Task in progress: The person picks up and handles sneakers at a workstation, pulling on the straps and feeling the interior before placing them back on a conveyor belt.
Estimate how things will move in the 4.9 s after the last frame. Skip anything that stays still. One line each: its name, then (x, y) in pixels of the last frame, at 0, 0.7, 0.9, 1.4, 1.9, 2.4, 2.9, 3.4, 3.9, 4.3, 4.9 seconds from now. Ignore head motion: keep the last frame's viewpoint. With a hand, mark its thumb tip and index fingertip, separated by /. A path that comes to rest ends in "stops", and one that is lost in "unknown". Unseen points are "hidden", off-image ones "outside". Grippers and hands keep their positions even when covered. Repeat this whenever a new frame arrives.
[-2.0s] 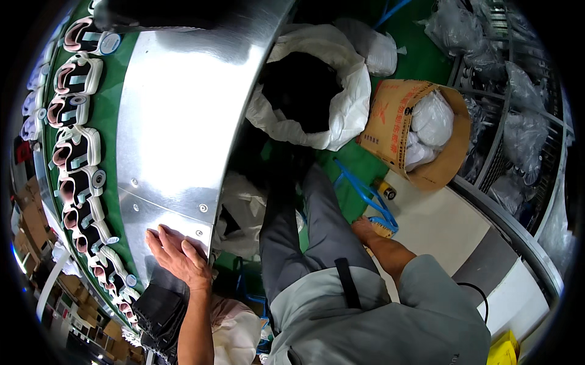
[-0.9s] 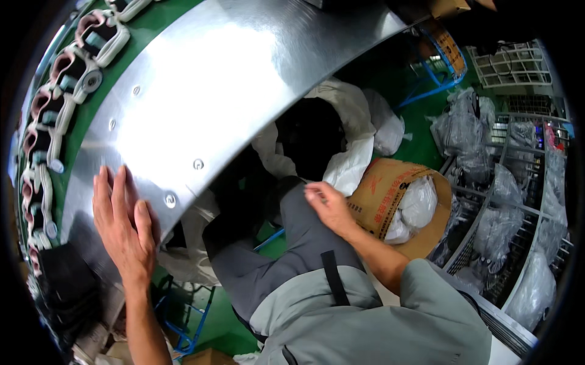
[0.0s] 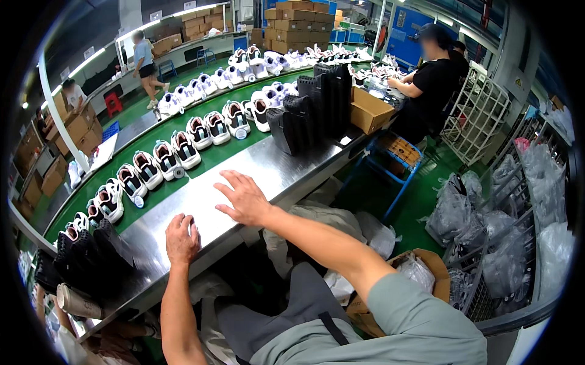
right hand: (220, 207)/(220, 185) (220, 200)/(222, 185) (222, 197)/(224, 185) (224, 197)/(226, 186) (228, 199)/(228, 194) (222, 200)/(224, 188) (224, 199)/(226, 187) (225, 199)/(227, 188) (228, 198)/(230, 186) stops

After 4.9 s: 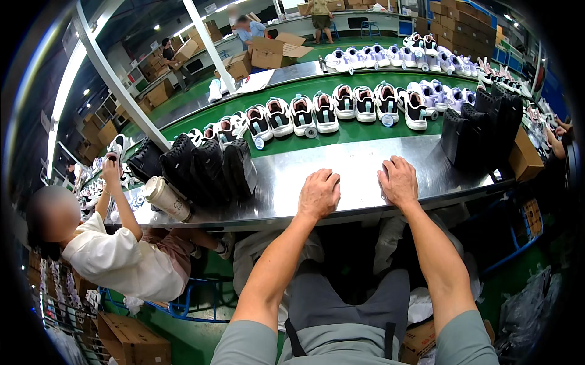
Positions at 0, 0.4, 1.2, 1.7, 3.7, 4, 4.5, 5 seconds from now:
left hand: (337, 186)/(337, 178) (339, 187)/(339, 177) (343, 186)/(343, 178) (345, 186)/(345, 177) (352, 184)/(351, 176) stops
right hand: (380, 174)/(386, 165) (382, 173)/(387, 165) (385, 173)/(390, 164) (386, 172)/(392, 164) (392, 172)/(397, 164) stops

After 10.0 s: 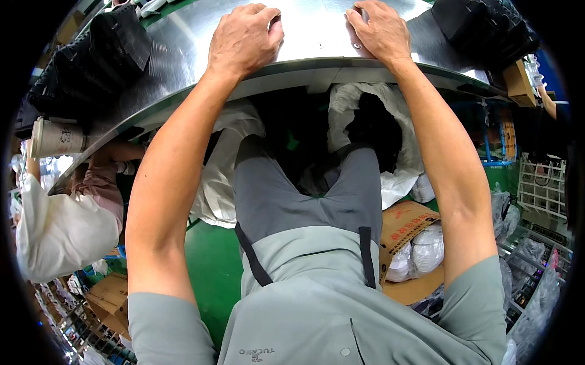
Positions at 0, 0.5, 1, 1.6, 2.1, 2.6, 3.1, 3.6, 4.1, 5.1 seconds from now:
left hand: (279, 23)/(278, 12) (271, 26)/(270, 17) (262, 33)/(261, 21) (267, 34)/(266, 21) (270, 33)/(268, 24) (261, 34)/(261, 22) (264, 36)/(264, 23) unknown
right hand: (355, 11)/(364, 11) (345, 16)/(354, 13) (334, 20)/(346, 13) (338, 21)/(348, 15) (345, 21)/(353, 13) (336, 19)/(347, 16) (336, 22)/(346, 15) (337, 19)/(346, 16) (345, 21)/(351, 19) (353, 22)/(359, 25)

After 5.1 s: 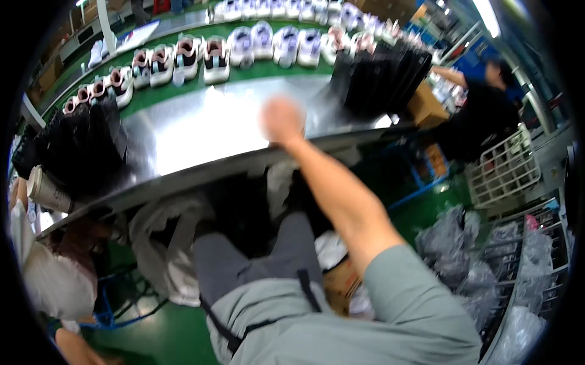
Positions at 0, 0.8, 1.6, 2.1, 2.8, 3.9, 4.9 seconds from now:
black and white sneaker with pink lining (left shoe): (330, 47) (330, 47) (330, 47) (330, 47) (330, 47) (330, 47) outside
black and white sneaker with pink lining (right shoe): (340, 42) (340, 42) (340, 42) (340, 42) (340, 42) (340, 42) (341, 7)
left hand: (78, 189)/(82, 180) (73, 117)/(86, 95) (237, 132)/(225, 117) (220, 137)/(214, 126) (226, 135)/(219, 121) (323, 60)/(327, 48) (343, 2)/(326, 2)
right hand: (263, 114)/(268, 115) (260, 120)/(264, 110) (282, 120)/(280, 114) (269, 121)/(269, 117) (273, 121)/(275, 117) (282, 121)/(295, 105) (280, 133)/(289, 119)

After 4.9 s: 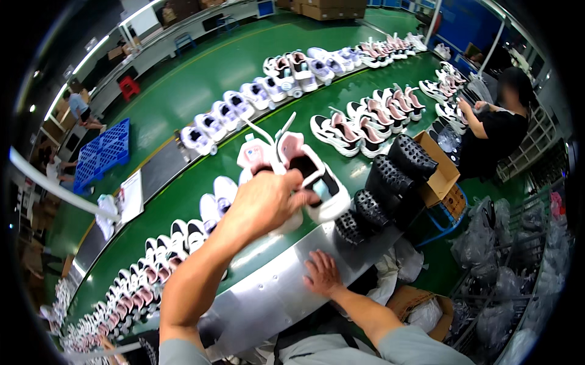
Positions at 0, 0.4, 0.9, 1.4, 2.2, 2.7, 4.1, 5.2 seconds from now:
black and white sneaker with pink lining (left shoe): (261, 173) (243, 293) (243, 295) (246, 298) (246, 298) (250, 293) (262, 284) (282, 283)
black and white sneaker with pink lining (right shoe): (313, 178) (273, 285) (274, 290) (270, 287) (292, 273) (300, 264) (282, 295) (282, 295)
black studded insole: hidden hidden (373, 220) (306, 355) (286, 301) (300, 288) (256, 342) (256, 342)
black studded insole: hidden hidden hidden hidden hidden hidden (282, 323) (291, 290)
left hand: (314, 197)/(293, 196) (281, 312)/(274, 305) (291, 314)/(284, 302) (301, 305)/(291, 298) (307, 289)/(281, 259) (297, 303)/(279, 297) (271, 302)/(268, 289) (283, 279)/(284, 277)
right hand: (305, 278)/(307, 262) (326, 276)/(331, 263) (374, 215)/(389, 208) (331, 321)/(335, 316) (316, 285)/(317, 267) (314, 263)/(318, 256) (285, 322)/(282, 324) (296, 291)/(294, 283)

